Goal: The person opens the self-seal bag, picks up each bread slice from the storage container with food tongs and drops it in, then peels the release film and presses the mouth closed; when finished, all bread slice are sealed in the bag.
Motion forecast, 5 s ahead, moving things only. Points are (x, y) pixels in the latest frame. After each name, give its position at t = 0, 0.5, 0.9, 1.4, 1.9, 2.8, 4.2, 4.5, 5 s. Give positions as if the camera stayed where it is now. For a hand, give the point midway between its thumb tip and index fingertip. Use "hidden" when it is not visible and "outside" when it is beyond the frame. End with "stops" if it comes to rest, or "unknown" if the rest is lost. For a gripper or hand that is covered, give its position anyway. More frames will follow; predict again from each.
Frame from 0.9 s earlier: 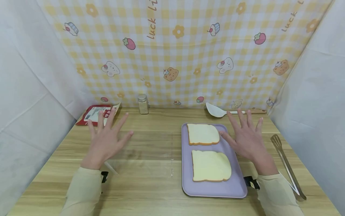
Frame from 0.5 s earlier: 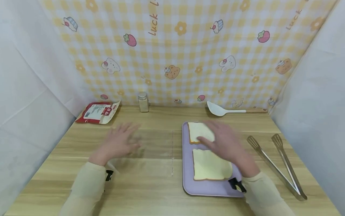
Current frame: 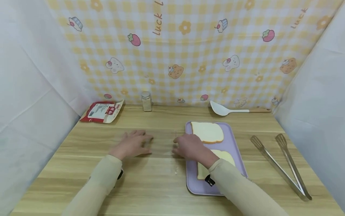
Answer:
left hand: (150, 144) (150, 145) (147, 144) (145, 145) (142, 147) (140, 140) (136, 136) stops
right hand: (172, 150) (174, 153) (173, 153) (173, 154) (172, 153) (173, 154) (173, 153) (173, 153) (179, 138)

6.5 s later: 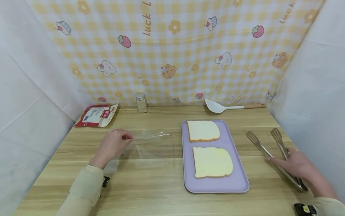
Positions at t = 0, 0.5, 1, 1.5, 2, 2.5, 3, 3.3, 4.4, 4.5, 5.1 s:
metal food tongs: (280, 158) (279, 158) (276, 146) (266, 150) (269, 159) (268, 159) (273, 159) (273, 161) (264, 163) (264, 163) (265, 166)
right hand: (278, 155) (278, 154) (276, 145) (266, 156) (271, 165) (268, 164) (272, 161) (272, 162) (265, 168) (265, 169) (266, 171)

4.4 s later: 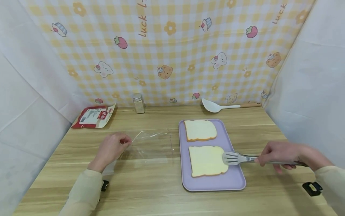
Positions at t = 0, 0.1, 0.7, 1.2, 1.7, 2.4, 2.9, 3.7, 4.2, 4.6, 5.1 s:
pale yellow bread slice: (208, 161) (207, 161) (208, 162) (211, 154) (204, 144) (186, 146) (182, 147) (177, 151) (181, 149) (183, 150) (180, 153)
metal food tongs: (258, 160) (258, 160) (260, 162) (263, 160) (255, 153) (235, 148) (230, 147) (225, 148) (229, 148) (231, 149) (227, 148)
right hand: (260, 166) (260, 166) (262, 168) (264, 165) (255, 158) (235, 155) (229, 153) (225, 154) (229, 154) (231, 155) (227, 154)

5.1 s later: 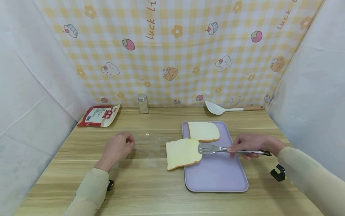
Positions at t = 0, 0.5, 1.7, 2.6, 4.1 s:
pale yellow bread slice: (183, 154) (182, 150) (183, 147) (177, 150) (177, 150)
metal food tongs: (231, 150) (228, 149) (229, 148) (223, 149) (222, 149)
left hand: (130, 144) (131, 144) (132, 143) (137, 145) (157, 145)
right hand: (231, 156) (228, 154) (229, 154) (223, 155) (222, 155)

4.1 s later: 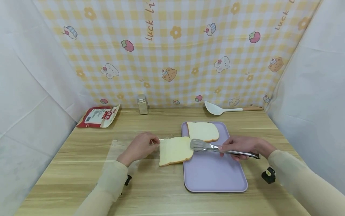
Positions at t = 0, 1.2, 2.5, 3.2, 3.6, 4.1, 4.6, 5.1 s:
pale yellow bread slice: (176, 151) (175, 151) (170, 149) (164, 148) (163, 149) (159, 150) (154, 152) (153, 148)
metal food tongs: (221, 149) (215, 149) (211, 151) (205, 151) (203, 152) (199, 152) (193, 151) (192, 150)
left hand: (156, 146) (157, 146) (155, 139) (156, 137) (156, 138) stops
right hand: (221, 155) (216, 155) (211, 156) (205, 157) (201, 157) (197, 157) (191, 157) (190, 156)

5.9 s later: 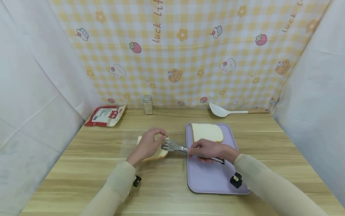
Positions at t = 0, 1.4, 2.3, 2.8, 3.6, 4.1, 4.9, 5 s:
pale yellow bread slice: (153, 148) (149, 150) (147, 152) (147, 152) (145, 146) (141, 147) (143, 151) (143, 151)
metal food tongs: (190, 152) (187, 153) (186, 153) (185, 154) (184, 151) (182, 152) stops
left hand: (164, 138) (147, 147) (162, 146) (160, 143) (158, 138) stops
right hand: (188, 157) (185, 158) (183, 159) (183, 160) (181, 158) (177, 158) stops

